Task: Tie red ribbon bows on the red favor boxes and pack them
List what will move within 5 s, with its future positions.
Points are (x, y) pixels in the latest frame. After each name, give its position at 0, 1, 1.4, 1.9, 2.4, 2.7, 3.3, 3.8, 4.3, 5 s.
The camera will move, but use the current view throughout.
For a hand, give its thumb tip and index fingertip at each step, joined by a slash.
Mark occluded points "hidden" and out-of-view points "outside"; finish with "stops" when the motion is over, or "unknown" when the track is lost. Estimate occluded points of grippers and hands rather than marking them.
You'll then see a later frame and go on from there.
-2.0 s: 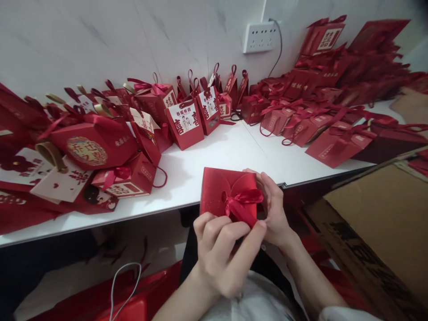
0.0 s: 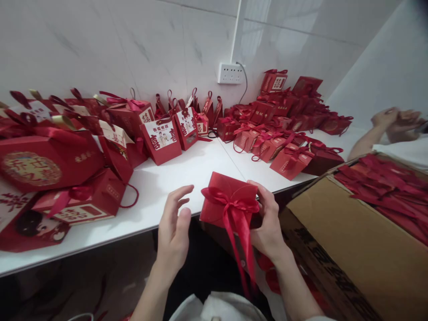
red favor box with ribbon bow: (229, 205) (234, 211) (298, 189) (308, 200) (325, 209) outside outside outside outside outside
left hand: (185, 207)/(192, 189) (204, 212)/(206, 221) (233, 199)/(229, 208) (254, 206)/(249, 214) (264, 210)/(258, 217) (264, 190)/(260, 193) outside outside outside (252, 186)/(249, 186)
right hand: (231, 223)/(259, 187) (236, 239)/(262, 188) (328, 192)/(287, 187) (297, 225)/(373, 197) (319, 236)/(399, 208) outside outside outside unknown

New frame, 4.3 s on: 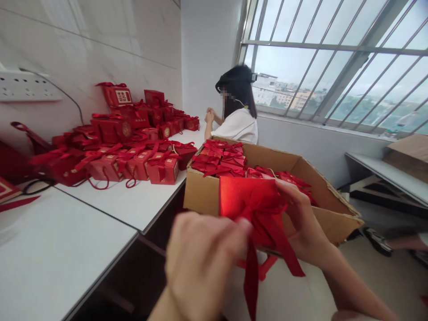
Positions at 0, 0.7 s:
red favor box with ribbon bow: (251, 210) (271, 158)
left hand: (235, 228)/(242, 218) (136, 229)/(137, 228)
right hand: (258, 237)/(278, 184) (271, 161)/(276, 145)

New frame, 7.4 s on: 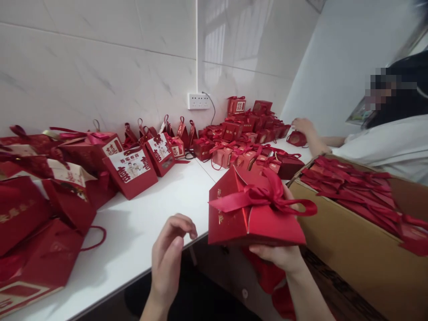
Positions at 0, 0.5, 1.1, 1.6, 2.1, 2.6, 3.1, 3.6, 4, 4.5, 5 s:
red favor box with gold lettering and ribbon: (253, 212) (226, 233) (210, 218) (203, 207) (202, 208) (197, 206) (189, 216) (182, 219) (182, 223) (185, 221) (187, 221)
left hand: (182, 230)/(190, 230) (182, 247)/(179, 208) (185, 231)/(189, 233) (163, 213)/(165, 230) (169, 201)/(165, 218) (136, 198)/(135, 205) (123, 107)/(140, 122) (114, 145)/(117, 134) (180, 200)/(183, 203) (182, 204)/(183, 205) (184, 200)/(182, 205)
right hand: (248, 243)/(264, 192) (229, 262)/(241, 196) (233, 214)/(226, 199) (234, 203)/(231, 204) (224, 187)/(228, 197) (226, 155)/(235, 163) (180, 103)/(183, 118) (211, 123)/(211, 124) (185, 202)/(185, 205) (188, 200)/(189, 204) (192, 200)/(192, 203)

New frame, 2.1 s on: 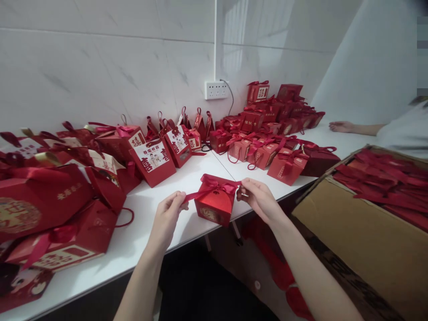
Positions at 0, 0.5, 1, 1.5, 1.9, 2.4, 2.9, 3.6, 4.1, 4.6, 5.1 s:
red favor box with gold lettering and ribbon: (216, 200) (211, 198) (203, 208) (196, 209) (197, 213) (199, 212) (202, 212) (208, 214) (206, 217) (207, 221) (148, 236)
left hand: (185, 191)/(181, 207) (156, 187)/(155, 193) (140, 99)/(156, 114) (136, 137)/(137, 127) (195, 191)/(198, 194) (197, 195)/(198, 196) (199, 191)/(197, 195) (201, 199)/(200, 199) (183, 163)/(186, 169) (150, 167)/(139, 181) (76, 127)/(112, 133)
right hand: (240, 181)/(243, 191) (244, 147)/(253, 156) (195, 92)/(198, 108) (228, 113)/(228, 113) (200, 193)/(200, 196) (203, 191)/(204, 195) (207, 192)/(206, 195) (223, 175)/(222, 179) (223, 132)/(219, 135) (216, 124)/(210, 126) (140, 124)/(137, 131)

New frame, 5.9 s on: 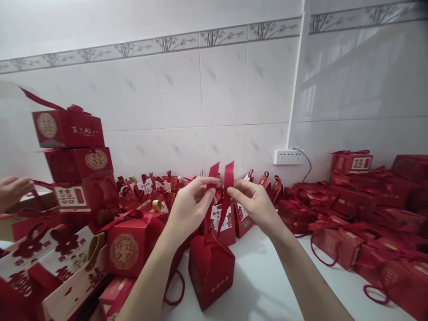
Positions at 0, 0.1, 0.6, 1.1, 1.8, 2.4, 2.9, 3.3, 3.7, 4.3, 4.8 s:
red favor box with gold lettering and ribbon: (211, 270) (215, 268) (224, 275) (228, 284) (223, 286) (225, 288) (222, 287) (224, 287) (226, 289) (232, 294) (232, 298)
left hand: (215, 189)/(221, 184) (213, 185)/(217, 178) (228, 194)/(233, 179) (228, 193)/(239, 189) (219, 182)/(226, 184) (220, 202)/(240, 205) (217, 199)/(235, 196) (223, 199)/(237, 202) (218, 202)/(232, 200) (195, 263)/(206, 253) (149, 303)/(150, 290)
right hand: (227, 188)/(224, 194) (228, 190)/(226, 196) (231, 203)/(227, 204) (231, 196)/(240, 196) (233, 205)/(229, 210) (226, 213)/(224, 205) (229, 195)/(223, 193) (228, 193)/(229, 186) (234, 188)/(240, 173) (246, 201)/(244, 188) (273, 235)/(275, 220)

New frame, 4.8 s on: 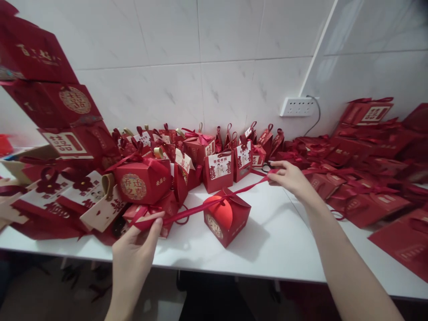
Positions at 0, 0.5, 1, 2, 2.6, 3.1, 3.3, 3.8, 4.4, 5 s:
red favor box with gold lettering and ribbon: (227, 217) (225, 220) (229, 235) (229, 237) (228, 236) (228, 232) (229, 232) (228, 237) (226, 241) (227, 237)
left hand: (162, 220)/(161, 213) (155, 242)/(153, 240) (146, 239)/(142, 229) (212, 217)/(196, 227) (213, 218)/(198, 226) (210, 223)/(198, 229) (210, 222)/(199, 229) (214, 218)/(204, 229) (220, 215)/(218, 218) (218, 211)/(212, 215)
right hand: (265, 177)/(269, 166) (276, 187)/(284, 178) (307, 219)/(307, 207) (247, 217)/(260, 227) (239, 214)/(255, 225) (244, 218)/(258, 227) (245, 219)/(255, 231) (227, 213)/(226, 220) (230, 212)/(220, 211) (227, 210)/(222, 211)

